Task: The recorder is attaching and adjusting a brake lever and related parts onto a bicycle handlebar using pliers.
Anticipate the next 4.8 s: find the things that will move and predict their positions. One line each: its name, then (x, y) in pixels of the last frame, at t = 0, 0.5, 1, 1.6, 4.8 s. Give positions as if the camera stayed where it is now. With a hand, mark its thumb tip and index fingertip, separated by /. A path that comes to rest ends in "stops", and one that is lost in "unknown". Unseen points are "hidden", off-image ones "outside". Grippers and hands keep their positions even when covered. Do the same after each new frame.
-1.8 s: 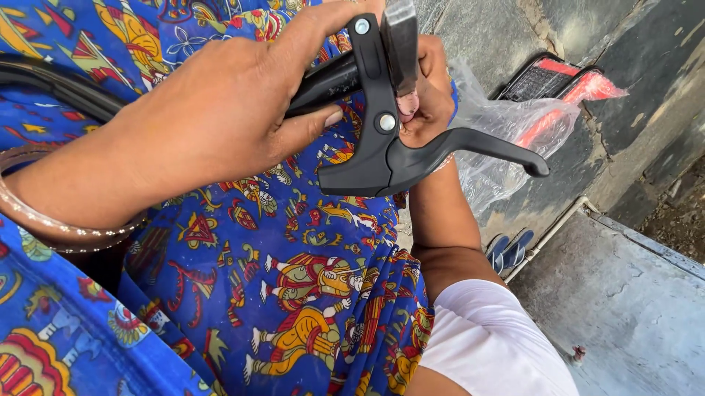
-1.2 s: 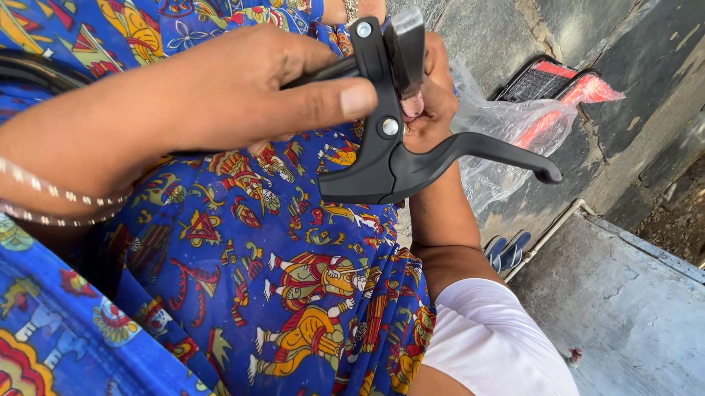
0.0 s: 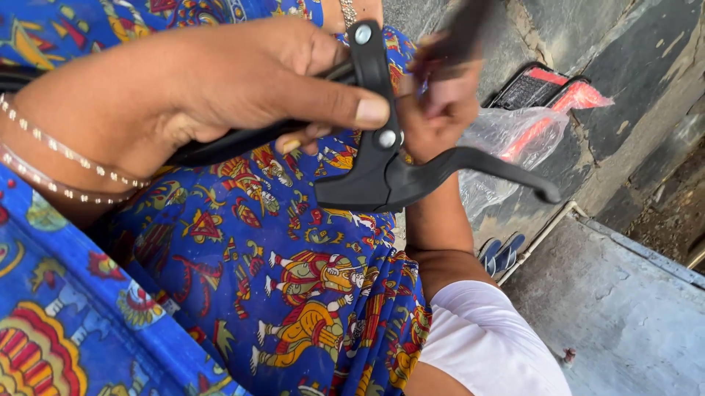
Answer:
black bicycle handlebar: (204, 150) (204, 146) (199, 144) (194, 150) (291, 18)
pink-handled pliers: (449, 61) (395, 71) (523, 41) (386, 77) outside
left hand: (377, 119)/(368, 126) (376, 111)/(366, 121) (373, 117)/(350, 125) (351, 144)/(363, 128) (353, 119)/(318, 62)
right hand: (400, 76)/(422, 48) (386, 82)/(396, 46) (426, 71)/(451, 52) (369, 79)/(387, 40) (377, 18)/outside

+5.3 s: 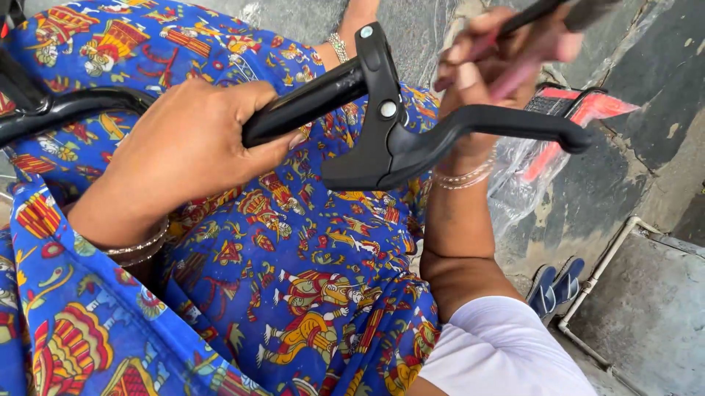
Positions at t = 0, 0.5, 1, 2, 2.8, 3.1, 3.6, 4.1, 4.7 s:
black bicycle handlebar: (121, 99) (68, 97) (59, 87) (53, 92) (46, 78) (39, 90) (39, 108) (45, 102) (77, 74)
black brake lever: (391, 137) (337, 119) (333, 130) (324, 129) (300, 174) (296, 161) (290, 171) (295, 129) (315, 73)
pink-handled pliers: (529, 38) (351, 70) (463, 17) (438, 33) (349, 92) (295, 102) (333, 105) (428, 17) (358, 51)
left hand: (297, 137)/(270, 128) (234, 120)/(227, 104) (229, 124)/(215, 116) (217, 128)/(203, 121) (201, 145)/(193, 133) (196, 142)/(188, 126) (203, 151)/(195, 133) (211, 124)/(200, 110) (224, 67)/(211, 41)
right hand: (479, 61)/(479, 26) (367, 105)/(375, 98) (385, 70)/(392, 44) (394, 56)/(417, 29) (359, 120)/(353, 76) (321, 138)/(299, 83) (317, 120)/(312, 111) (347, 74)/(375, 10) (308, 94)/(324, 42)

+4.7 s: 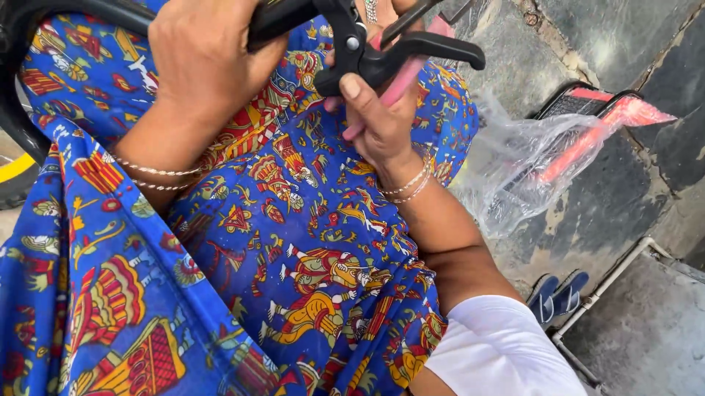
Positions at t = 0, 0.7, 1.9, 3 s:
black bicycle handlebar: (121, 13) (38, 23) (172, 76) (194, 89)
black brake lever: (361, 61) (307, 112) (314, 97) (337, 96)
pink-handled pliers: (410, 46) (392, 71) (429, 24) (364, 63)
left hand: (270, 37)/(264, 7) (159, 70)/(154, 66) (187, 79)/(159, 74) (210, 107)/(188, 87)
right hand: (351, 80)/(375, 31) (295, 149)/(354, 46) (416, 58)/(413, 10) (370, 97)/(386, 97)

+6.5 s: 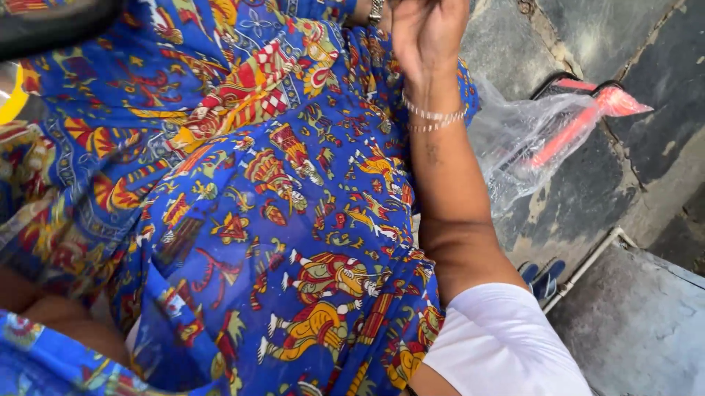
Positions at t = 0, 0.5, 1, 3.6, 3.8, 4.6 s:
black bicycle handlebar: hidden (211, 72) outside hidden outside outside

